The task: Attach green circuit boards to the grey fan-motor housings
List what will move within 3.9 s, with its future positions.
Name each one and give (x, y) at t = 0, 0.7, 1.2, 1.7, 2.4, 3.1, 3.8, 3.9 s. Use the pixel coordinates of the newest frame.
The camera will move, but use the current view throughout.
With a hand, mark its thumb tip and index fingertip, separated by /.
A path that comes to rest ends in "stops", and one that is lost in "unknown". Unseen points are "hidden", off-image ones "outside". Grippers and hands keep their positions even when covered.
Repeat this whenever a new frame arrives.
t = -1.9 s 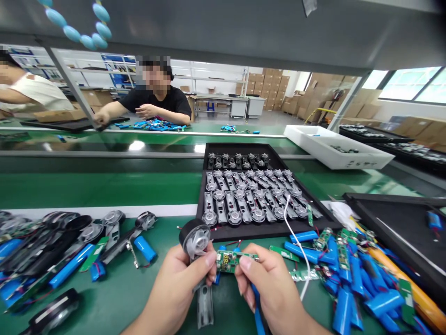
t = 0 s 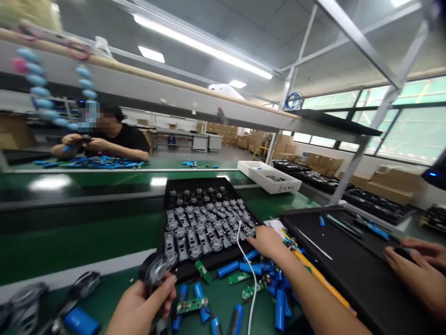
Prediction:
grey fan-motor housing: (159, 284) (149, 293) (154, 296) (162, 298) (165, 296) (176, 285) (180, 280) (179, 280)
green circuit board with blue battery: hidden (241, 240) (192, 303) (191, 299) (194, 298) (200, 288) stops
left hand: (182, 276)/(174, 284) (172, 278)/(167, 283) (179, 285)/(173, 294) (185, 289)/(177, 307) (185, 290)/(183, 298) (180, 289)/(189, 276) (179, 290)/(190, 268) (179, 291)/(190, 268)
right hand: (252, 236)/(255, 235) (240, 245)/(237, 256) (195, 298)/(200, 319) (197, 301)/(202, 324) (198, 300)/(202, 321) (204, 288)/(206, 308) (203, 288)/(202, 309) (203, 289)/(201, 310)

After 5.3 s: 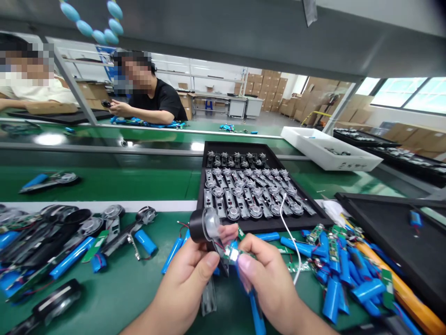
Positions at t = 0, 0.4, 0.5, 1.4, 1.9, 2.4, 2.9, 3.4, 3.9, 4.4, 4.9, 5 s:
grey fan-motor housing: (211, 237) (197, 254) (192, 256) hidden (179, 251) (155, 153) (167, 175) (95, 180) stops
green circuit board with blue battery: (235, 255) (217, 290) (214, 291) (183, 301) hidden (193, 168) (179, 176) (119, 176) stops
green circuit board: (241, 234) (241, 234) (241, 234) (241, 234) (241, 234) (241, 234) (241, 234) (241, 234) (247, 235) (215, 248) (218, 250) (154, 204)
blue battery with wire: (267, 236) (267, 236) (267, 236) (267, 236) (267, 236) (267, 236) (267, 242) (266, 248) (265, 257) (243, 284) (249, 305) (251, 309)
left hand: (218, 248)/(229, 229) (216, 261)/(232, 235) (214, 260)/(231, 230) (216, 245)/(224, 254) (203, 237)/(208, 237) (165, 152)/(164, 162) (173, 174)/(168, 172) (195, 228)/(191, 232) (177, 259)/(188, 236) (220, 253)/(222, 252) (215, 243)/(204, 271) (172, 212)/(168, 235)
right hand: (237, 256)/(244, 273) (229, 284)/(223, 254) unknown

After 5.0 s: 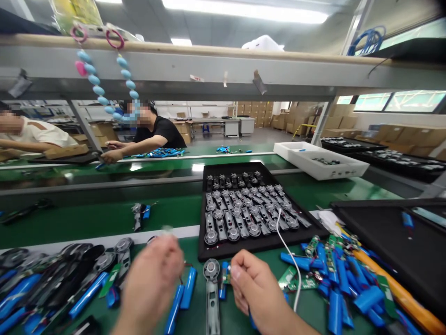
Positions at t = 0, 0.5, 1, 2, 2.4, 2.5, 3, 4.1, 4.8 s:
green circuit board: (166, 234) (182, 250) (199, 268) (217, 278) (216, 276) (215, 275) (213, 273) (224, 289) (225, 296)
blue battery with wire: (188, 288) (188, 291) (222, 286) (256, 334) outside outside hidden hidden (261, 314)
blue battery with wire: (252, 321) (283, 299) (283, 299) (283, 299) (283, 299) (283, 299) (283, 299) (283, 299) hidden
left hand: (181, 239)/(179, 260) (194, 280)/(189, 282) (215, 267)/(213, 265) (222, 259)/(223, 262) outside outside (226, 267)/(223, 272) (226, 270)/(225, 279) (226, 271)/(223, 289)
right hand: (231, 260)/(234, 275) (249, 254)/(247, 261) (220, 277)/(206, 266) (233, 264)/(231, 280) (225, 276)/(218, 287) (231, 268)/(224, 279) (220, 269)/(214, 286) (231, 274)/(234, 290) (230, 281)/(239, 290)

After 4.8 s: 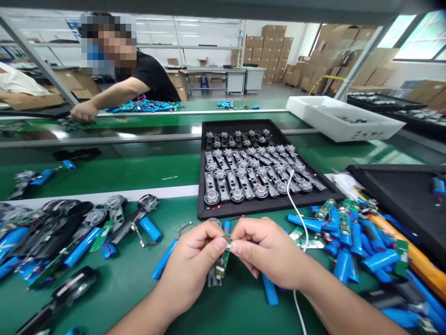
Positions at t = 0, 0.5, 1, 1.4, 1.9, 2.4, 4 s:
grey fan-motor housing: (213, 270) (213, 270) (213, 270) (213, 270) (216, 267) (226, 275) (230, 293)
green circuit board: (223, 259) (223, 256) (222, 259) (236, 232) (231, 239) (236, 254) (243, 246)
left hand: (225, 238)/(221, 252) (227, 231)/(220, 250) (231, 237)/(222, 256) (222, 229)/(225, 235) (220, 239)/(224, 249) (222, 254)/(215, 267) (231, 261)/(227, 274)
right hand: (229, 246)/(240, 256) (231, 241)/(240, 256) (230, 244)/(241, 257) (241, 222)/(248, 222) (232, 242)/(235, 244) (236, 254)/(251, 259) (253, 228)/(248, 229)

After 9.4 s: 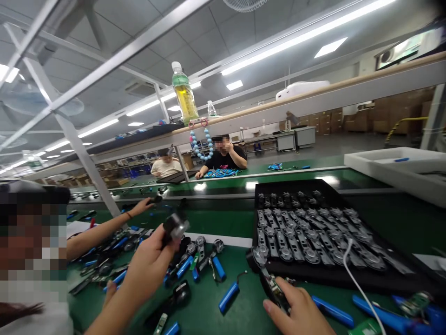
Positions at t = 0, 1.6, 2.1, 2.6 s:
grey fan-motor housing: (267, 274) hidden hidden (286, 246)
grey fan-motor housing with board: (173, 234) (253, 246) (249, 242) (254, 246)
green circuit board: (277, 291) hidden hidden (294, 260)
left hand: (184, 241)/(181, 234) (273, 263)/(270, 264) (265, 253)/(264, 257) (269, 261)/(265, 267)

